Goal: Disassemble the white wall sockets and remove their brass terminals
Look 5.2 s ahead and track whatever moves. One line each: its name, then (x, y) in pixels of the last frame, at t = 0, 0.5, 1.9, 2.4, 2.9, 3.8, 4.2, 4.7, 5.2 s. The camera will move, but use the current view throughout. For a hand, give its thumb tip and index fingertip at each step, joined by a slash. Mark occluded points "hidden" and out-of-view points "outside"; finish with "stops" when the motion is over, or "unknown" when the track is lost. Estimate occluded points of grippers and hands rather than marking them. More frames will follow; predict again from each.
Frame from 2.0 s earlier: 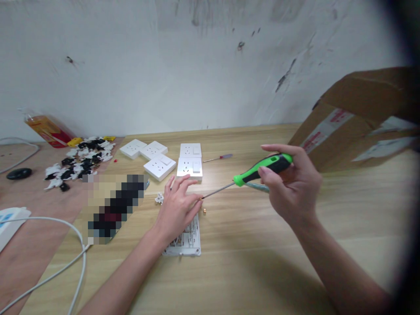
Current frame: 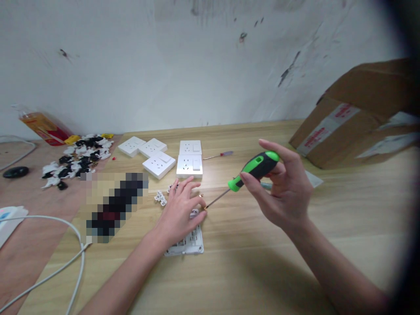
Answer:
green and black screwdriver: (246, 176) (244, 177) (220, 174) (219, 175) (218, 178) (221, 178) (223, 179) (222, 183) (219, 184)
right hand: (241, 177)/(260, 142) (238, 179)/(257, 144) (223, 169)/(213, 143) (217, 172)/(209, 140) (211, 171)/(206, 148) (208, 170)/(213, 155) (210, 170)/(214, 157) (213, 177)/(211, 156) (209, 176)/(210, 156)

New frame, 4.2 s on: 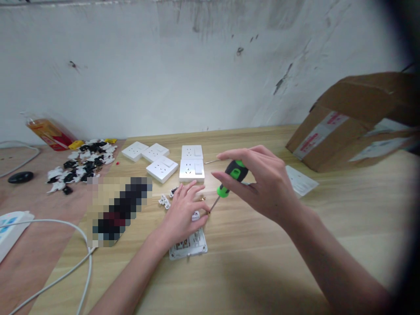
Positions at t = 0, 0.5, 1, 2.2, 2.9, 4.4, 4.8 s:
green and black screwdriver: (228, 182) (227, 186) (225, 187) (223, 188) (225, 188) (226, 192) (225, 187)
right hand: (216, 174)/(219, 162) (218, 180)/(217, 162) (215, 180)/(215, 162) (217, 175)/(220, 170) (218, 175)/(217, 164) (220, 182)/(214, 160) (218, 179)/(219, 159)

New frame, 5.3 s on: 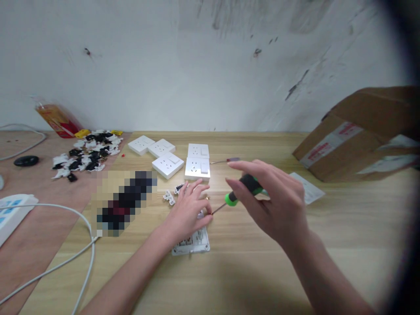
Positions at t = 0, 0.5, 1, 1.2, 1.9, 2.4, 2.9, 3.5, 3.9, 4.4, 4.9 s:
green and black screwdriver: (239, 192) (240, 190) (241, 187) (245, 192) (246, 189) (251, 190) (250, 188) (250, 190) (251, 190) (274, 202) (242, 210)
small brass terminal: (211, 214) (211, 213) (212, 214) (212, 213) (212, 214) (212, 215) (212, 215) (213, 215) (213, 214) (196, 195) (196, 195)
left hand: (211, 216)/(210, 215) (211, 215)/(210, 215) (211, 215)/(210, 215) (212, 216)/(210, 215) (212, 216)/(211, 215) (213, 216)/(212, 215) (212, 216)/(211, 215) (212, 216)/(211, 216) (214, 216)/(212, 216) (195, 196)/(197, 195) (194, 198)/(199, 194)
right hand: (233, 183)/(229, 164) (240, 182)/(231, 162) (241, 183)/(235, 151) (236, 184)/(235, 161) (239, 189)/(235, 160) (241, 188)/(236, 152) (240, 188)/(236, 153) (238, 189)/(232, 160) (237, 188)/(234, 158) (251, 195)/(278, 190) (245, 218)/(237, 215)

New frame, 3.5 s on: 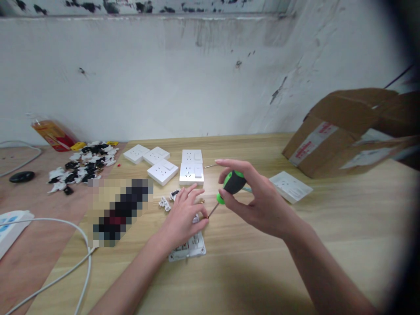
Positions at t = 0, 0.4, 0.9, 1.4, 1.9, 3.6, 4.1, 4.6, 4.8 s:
green and black screwdriver: (227, 191) (228, 190) (253, 199) (233, 211) (229, 204) stops
small brass terminal: (207, 218) (208, 217) (190, 200) (189, 200) (189, 199) (194, 207) stops
left hand: (207, 219)/(206, 220) (209, 219)/(207, 219) (189, 200)/(190, 200) (187, 202)/(192, 198) (188, 202)/(194, 197) (195, 210)/(196, 206) (197, 211)/(196, 208) stops
right hand: (225, 191)/(216, 164) (224, 190)/(218, 163) (239, 196)/(260, 189) (238, 219)/(231, 217) (214, 203)/(210, 200) (212, 231)/(206, 219) outside/(230, 309) unknown

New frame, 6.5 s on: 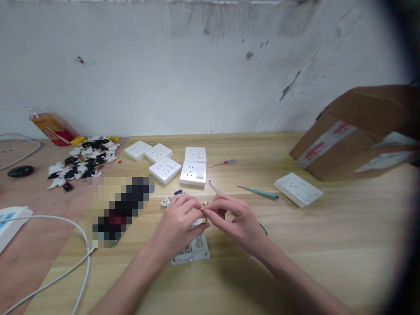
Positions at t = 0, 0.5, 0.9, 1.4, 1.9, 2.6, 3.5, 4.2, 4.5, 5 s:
small brass terminal: (205, 220) (201, 215) (201, 214) (203, 214) (203, 217) (204, 214) (206, 213) (206, 209) (206, 209) (207, 212)
left hand: (209, 221)/(208, 217) (202, 213)/(203, 210) (203, 213)/(205, 212) (204, 214)/(206, 212) (205, 215)/(207, 213) (203, 215)/(208, 211) (205, 216)/(209, 212) (209, 220)/(209, 215) (209, 216)/(212, 214) (212, 219)/(214, 218)

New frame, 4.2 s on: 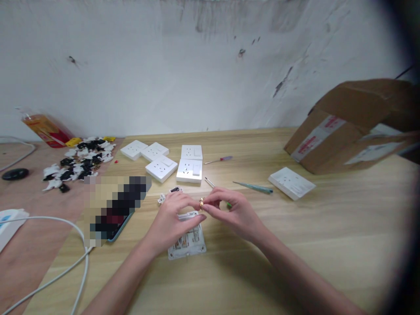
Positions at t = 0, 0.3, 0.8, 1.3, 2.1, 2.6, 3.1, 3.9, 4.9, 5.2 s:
small brass terminal: (201, 205) (202, 204) (202, 208) (202, 209) (201, 210) (196, 220) (194, 223) (197, 214) (194, 221) (194, 220)
left hand: (204, 215)/(204, 210) (204, 211)/(207, 209) (207, 214)/(209, 213) (205, 214)/(209, 212) (204, 218)/(206, 212) (188, 212)/(190, 206) (188, 227)/(185, 218) stops
right hand: (204, 207)/(202, 208) (205, 206)/(201, 206) (206, 208)/(204, 211) (207, 210)/(202, 210) (205, 209)/(200, 211) (199, 221)/(196, 222) (197, 225)/(194, 224) (199, 215)/(198, 216) (197, 223)/(195, 224) (197, 222)/(195, 224)

